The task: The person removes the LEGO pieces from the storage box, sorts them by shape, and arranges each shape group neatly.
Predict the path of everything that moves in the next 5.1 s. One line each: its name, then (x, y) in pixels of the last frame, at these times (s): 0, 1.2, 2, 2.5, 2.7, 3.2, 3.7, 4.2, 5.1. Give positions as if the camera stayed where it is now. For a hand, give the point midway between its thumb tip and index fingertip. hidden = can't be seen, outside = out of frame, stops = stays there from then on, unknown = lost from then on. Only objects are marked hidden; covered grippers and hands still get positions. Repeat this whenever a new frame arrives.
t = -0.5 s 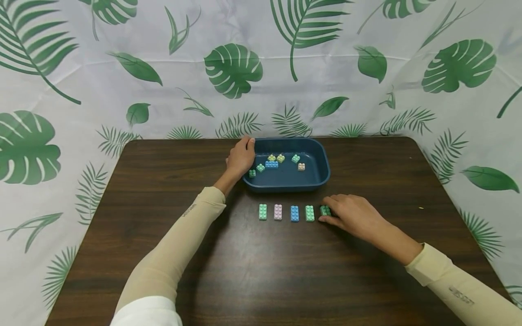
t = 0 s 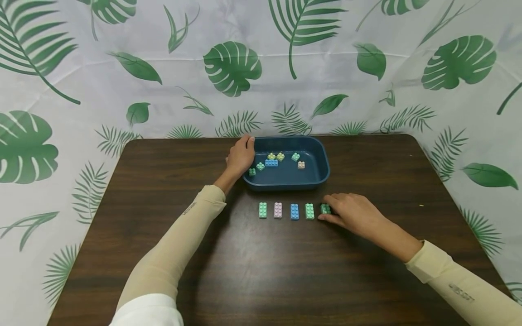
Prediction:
right hand: (324, 212) (302, 189) (292, 165) (282, 157) (281, 156) (275, 157) (271, 161) (270, 163) (270, 166)

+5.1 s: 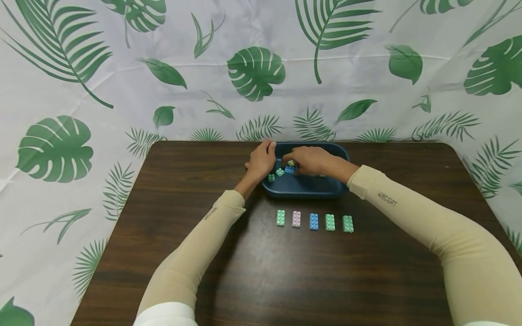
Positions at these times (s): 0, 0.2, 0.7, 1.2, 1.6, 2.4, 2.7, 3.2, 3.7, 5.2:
long blue LEGO brick: (290, 169) (291, 169) (292, 169) (298, 171) (301, 171) (315, 180) (327, 183) (348, 181) (365, 197) (371, 226)
right hand: (290, 172) (290, 172) (293, 172) (299, 174) (302, 175) (315, 183) (327, 187) (349, 184) (365, 201) (372, 227)

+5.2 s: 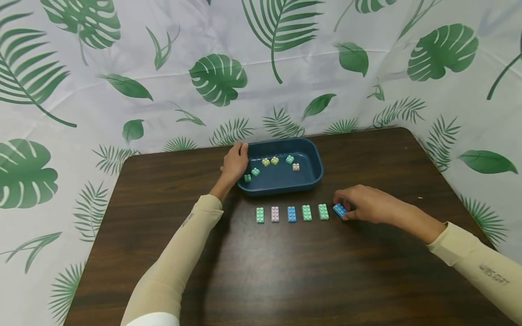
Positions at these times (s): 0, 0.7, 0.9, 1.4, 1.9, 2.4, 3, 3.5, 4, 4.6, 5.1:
right hand: (341, 213) (340, 214) (339, 214) (339, 213) (340, 213) (340, 212) (326, 183) (307, 167) (299, 166) (296, 169) (296, 171)

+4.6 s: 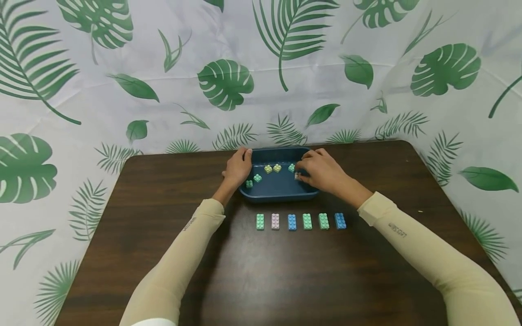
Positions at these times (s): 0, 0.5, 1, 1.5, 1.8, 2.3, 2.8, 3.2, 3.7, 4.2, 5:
small square cream LEGO brick: (298, 176) (298, 176) (296, 177) (296, 176) (296, 175) (295, 171) (293, 170) (282, 185) (271, 201) (267, 224) (263, 237)
right hand: (298, 175) (298, 178) (298, 179) (298, 176) (298, 176) (297, 173) (293, 173) (284, 188) (273, 205) (268, 224) (265, 239)

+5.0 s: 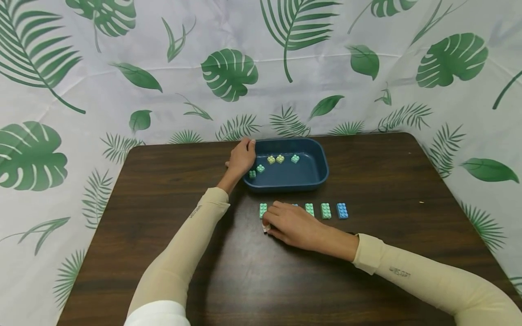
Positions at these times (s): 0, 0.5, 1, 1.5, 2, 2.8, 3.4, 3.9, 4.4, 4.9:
right hand: (269, 229) (268, 231) (266, 233) (265, 233) (268, 211) (289, 158) (294, 155) stops

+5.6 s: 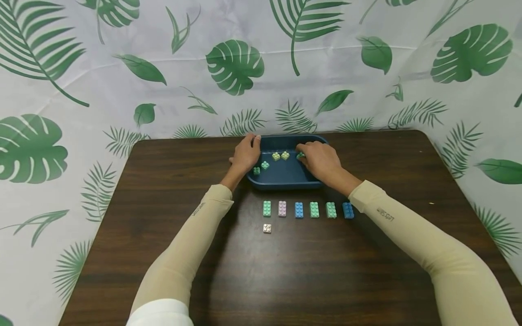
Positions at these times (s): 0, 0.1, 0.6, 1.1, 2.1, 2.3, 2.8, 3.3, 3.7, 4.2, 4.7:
small square green LEGO brick: (301, 155) (301, 156) (300, 151) (291, 157) (281, 198) (281, 209) (282, 222) (283, 229) stops
right hand: (299, 157) (299, 157) (299, 152) (291, 159) (283, 200) (282, 210) (283, 225) (283, 231) (283, 232) (283, 232) (284, 228)

